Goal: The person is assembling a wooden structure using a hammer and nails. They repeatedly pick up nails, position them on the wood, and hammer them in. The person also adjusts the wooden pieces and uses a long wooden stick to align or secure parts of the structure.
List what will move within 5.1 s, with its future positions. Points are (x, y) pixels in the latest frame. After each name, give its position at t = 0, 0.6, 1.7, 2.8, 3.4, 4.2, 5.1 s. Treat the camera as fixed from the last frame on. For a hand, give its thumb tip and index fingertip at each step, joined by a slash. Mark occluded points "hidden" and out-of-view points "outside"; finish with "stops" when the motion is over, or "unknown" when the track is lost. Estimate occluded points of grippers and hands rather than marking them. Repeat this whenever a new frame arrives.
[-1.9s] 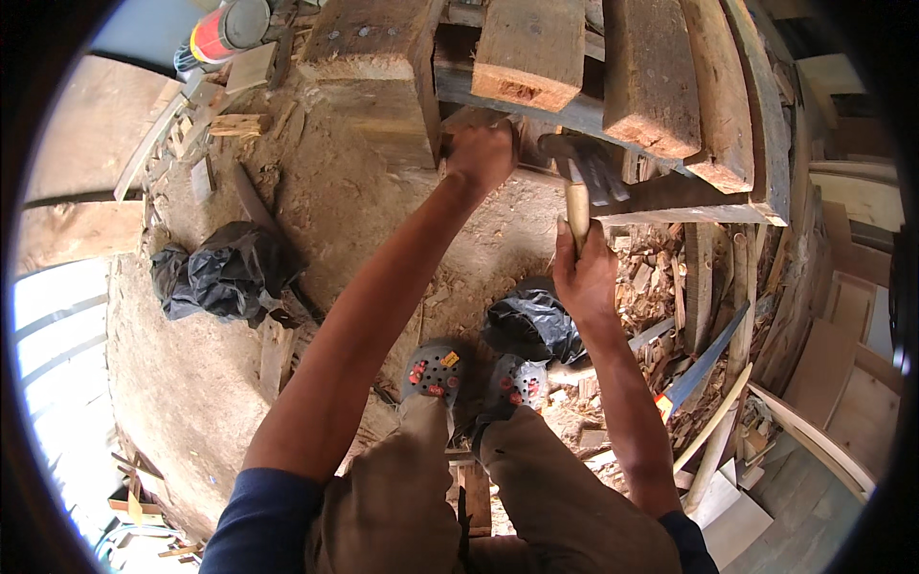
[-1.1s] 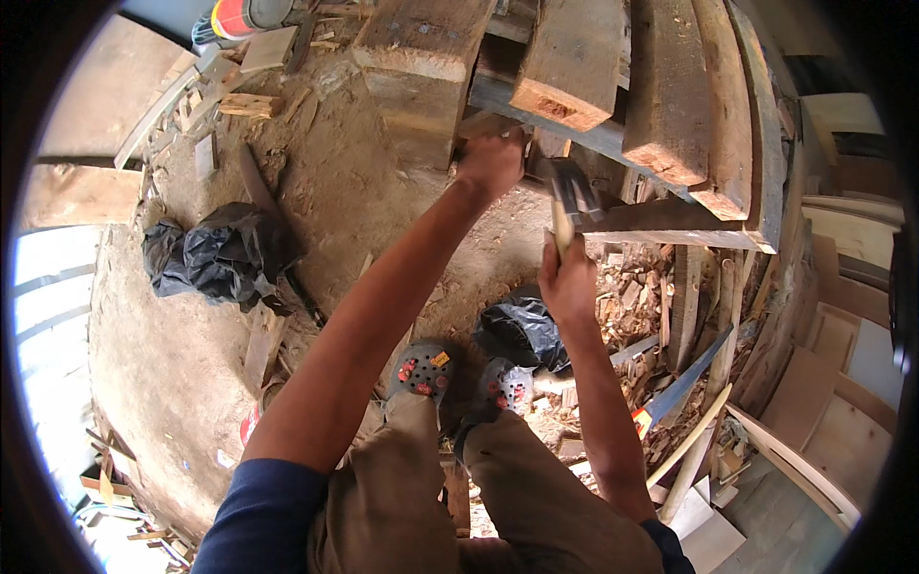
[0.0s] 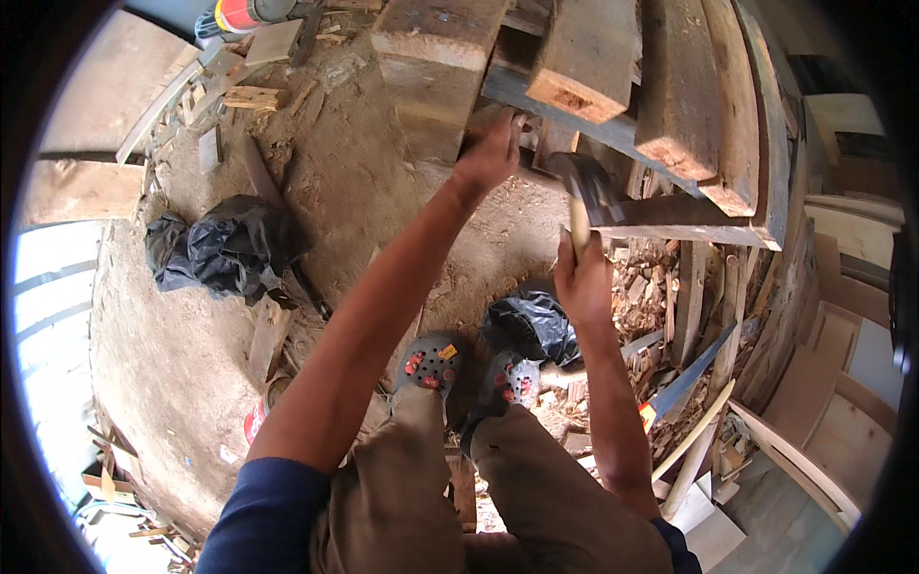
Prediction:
claw hammer with wooden handle: (579, 212) (597, 324) (598, 328) (598, 328) (591, 324) (593, 331) (600, 291)
left hand: (521, 126)/(521, 121) (510, 328)/(517, 317) (501, 331)/(520, 304) (522, 334)/(531, 323) (546, 188)/(549, 169) (543, 155)/(540, 148) (549, 162)/(548, 154)
right hand: (562, 236)/(576, 242) (584, 347)/(606, 337) (526, 339)/(528, 325) (542, 332)/(546, 327) (576, 339)/(601, 328) (579, 339)/(585, 343) (589, 307)/(583, 312)

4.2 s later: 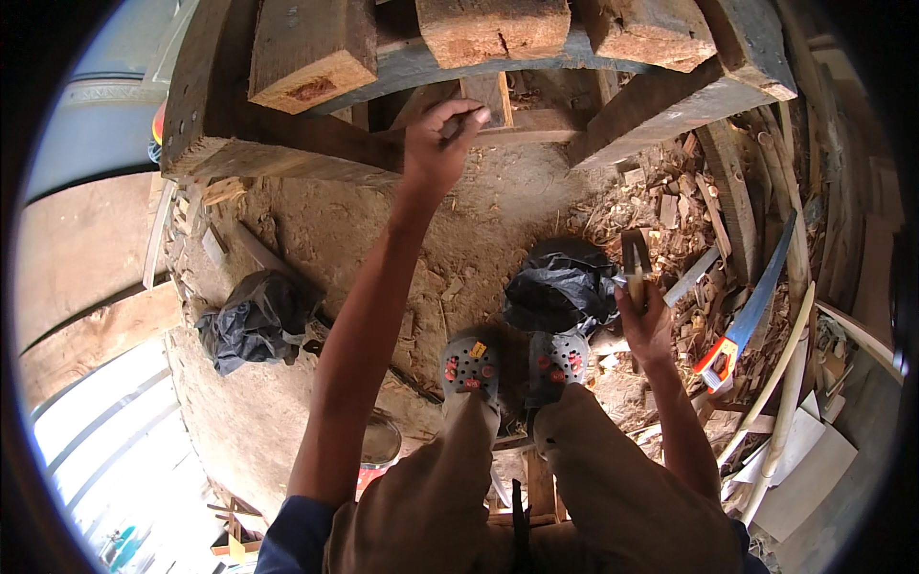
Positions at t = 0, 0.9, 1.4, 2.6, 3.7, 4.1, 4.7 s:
claw hammer with wooden handle: (635, 276) (608, 235) (552, 146) (550, 154) (549, 139) (531, 128) (535, 127)
small metal nail: (471, 116) (483, 115) (492, 116) (486, 133) hidden hidden hidden
left hand: (480, 113)/(477, 106) (494, 116)/(489, 108) (490, 121)/(493, 113) (491, 139)/(477, 93) (504, 137)/(502, 117) (505, 139)/(497, 114) (497, 145)/(471, 104)
right hand: (620, 289)/(630, 290) (598, 260)/(598, 266) (540, 174)/(560, 162) (537, 183)/(554, 170) (550, 180)/(568, 148) (533, 169)/(549, 133) (544, 169)/(554, 124)

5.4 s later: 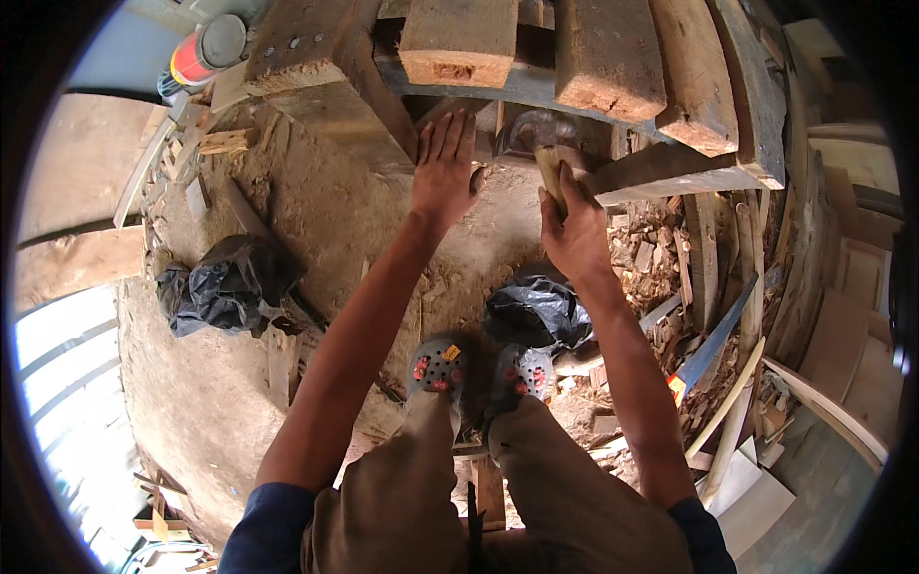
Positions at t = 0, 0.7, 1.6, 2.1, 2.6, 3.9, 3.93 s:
claw hammer with wooden handle: (547, 158) (544, 163) (560, 169) (540, 163) (566, 197) (642, 469) (642, 469)
slatted wooden stool: (538, 83) (538, 83) (538, 83) (538, 83) (538, 83) (538, 95) (528, 109)
left hand: (485, 170)/(470, 118) (479, 170)/(470, 117) (477, 169)/(474, 118) (475, 167)/(471, 118) (477, 178)/(471, 119) (301, 185)/(279, 169) (285, 205)/(286, 192)
right hand: (549, 201)/(566, 165) (542, 203)/(561, 166) (562, 205)/(568, 191) (542, 196)/(551, 178) (568, 227)/(577, 212) (714, 277)/(724, 233) (710, 299)/(720, 250)

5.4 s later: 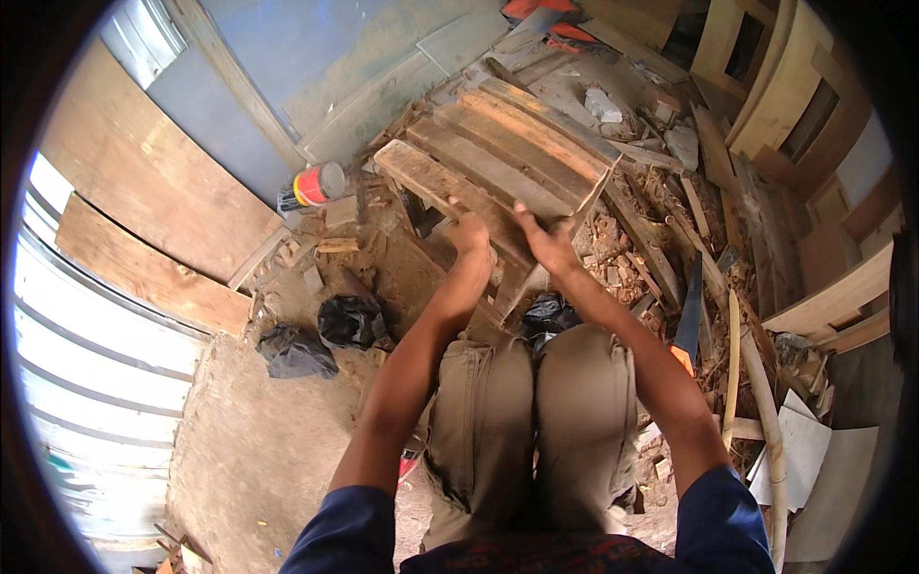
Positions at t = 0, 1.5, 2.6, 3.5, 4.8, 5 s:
slatted wooden stool: (495, 179) (519, 196) (523, 155) (502, 149) (504, 158) (508, 159)
flat reddish wooden plank: hidden (481, 223) (490, 209) (470, 273) (472, 274) (496, 303)
left hand: (448, 194)/(460, 214) (438, 159)/(428, 164) (471, 234)/(464, 225) (471, 292)/(449, 283) (465, 314)/(446, 296) (460, 334)/(451, 313)
right hand: (520, 212)/(546, 205) (601, 159)/(617, 156) (528, 59)/(558, 48) (493, 73)/(528, 64) (497, 123)/(526, 95) (501, 120)/(530, 93)

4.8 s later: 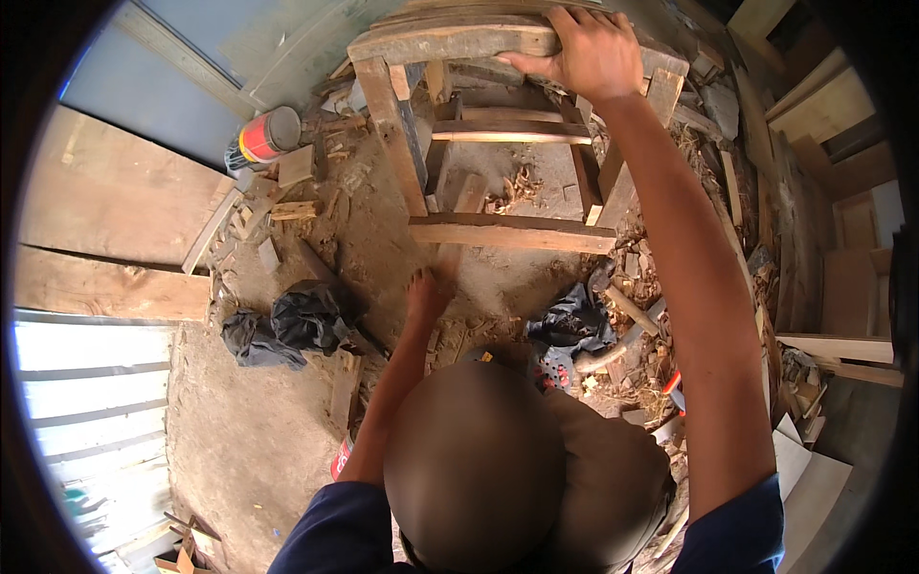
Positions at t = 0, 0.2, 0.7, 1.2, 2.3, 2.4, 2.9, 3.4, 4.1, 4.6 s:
slatted wooden stool: (510, 115) (515, 116) (502, 136) (488, 119) (496, 145) (498, 140) (495, 197) stops
flat reddish wooden plank: (455, 241) (485, 282) (466, 302) stops
short pale wooden board: (343, 390) (343, 390) (343, 390) (343, 390) (343, 390) (343, 390) (343, 390) (343, 390) (344, 368) (526, 307)
left hand: (447, 291)/(424, 268) (440, 318)/(430, 292) (375, 247)/(361, 235) (372, 106)/(342, 121) (392, 144)/(365, 172) (391, 144)/(362, 170) (373, 290)/(362, 271) (405, 342)/(397, 330) (369, 365)/(340, 350) (520, 325)/(512, 281)
right hand: (501, 57)/(554, 17) (508, 52)/(560, 15) (496, 203)/(534, 148) (615, 130)/(637, 148) (633, 142)/(646, 149) (629, 136)/(645, 150) (571, 305)/(576, 307) (508, 345)/(509, 338) (504, 350)/(505, 344) (501, 359)/(528, 312)

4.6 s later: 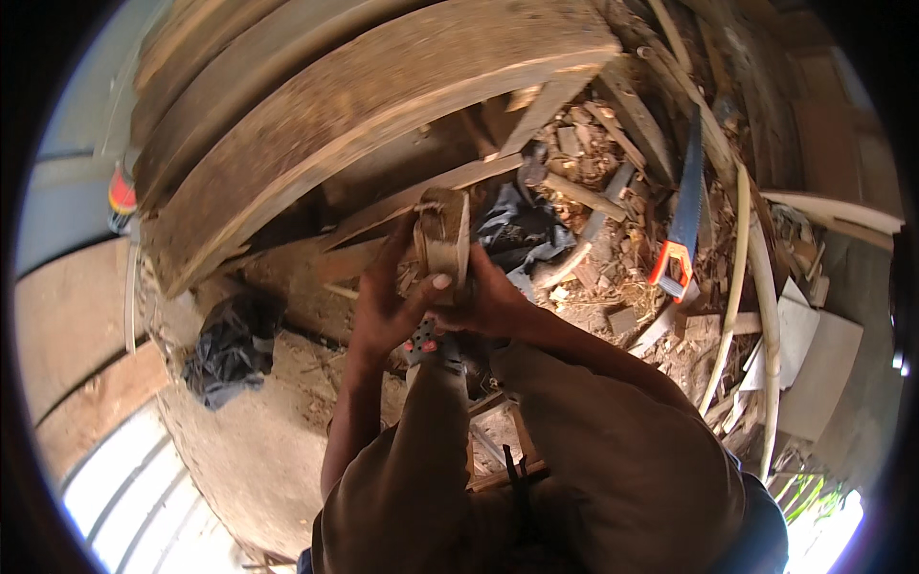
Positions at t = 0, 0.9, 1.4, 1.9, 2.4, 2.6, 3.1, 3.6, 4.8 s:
claw hammer with wooden handle: (572, 191) (572, 191) (572, 191) (572, 191) (572, 191) (572, 191) (572, 191) hidden (537, 189)
slatted wooden stool: (366, 122) (366, 122) (366, 122) (366, 122) (366, 122) (366, 122) (319, 69) (261, 65) (262, 120)
short pale wooden board: (445, 244) (609, 228) stops
left hand: (438, 278)/(412, 221) (488, 250)/(488, 229) (486, 252)/(488, 227) (502, 235)/(501, 236) (474, 200)/(477, 195) (449, 187)/(452, 171) (227, 128)/(224, 120) (122, 122)/(135, 122) (355, 311)/(332, 309)
right hand: (438, 316)/(455, 244) (512, 241)/(513, 226) (523, 238)/(526, 232) (513, 251)/(510, 247) (617, 197)/(629, 186) (600, 177)/(617, 156) (453, 151)/(492, 103) (417, 81)/(435, 108) (542, 215)/(550, 187)

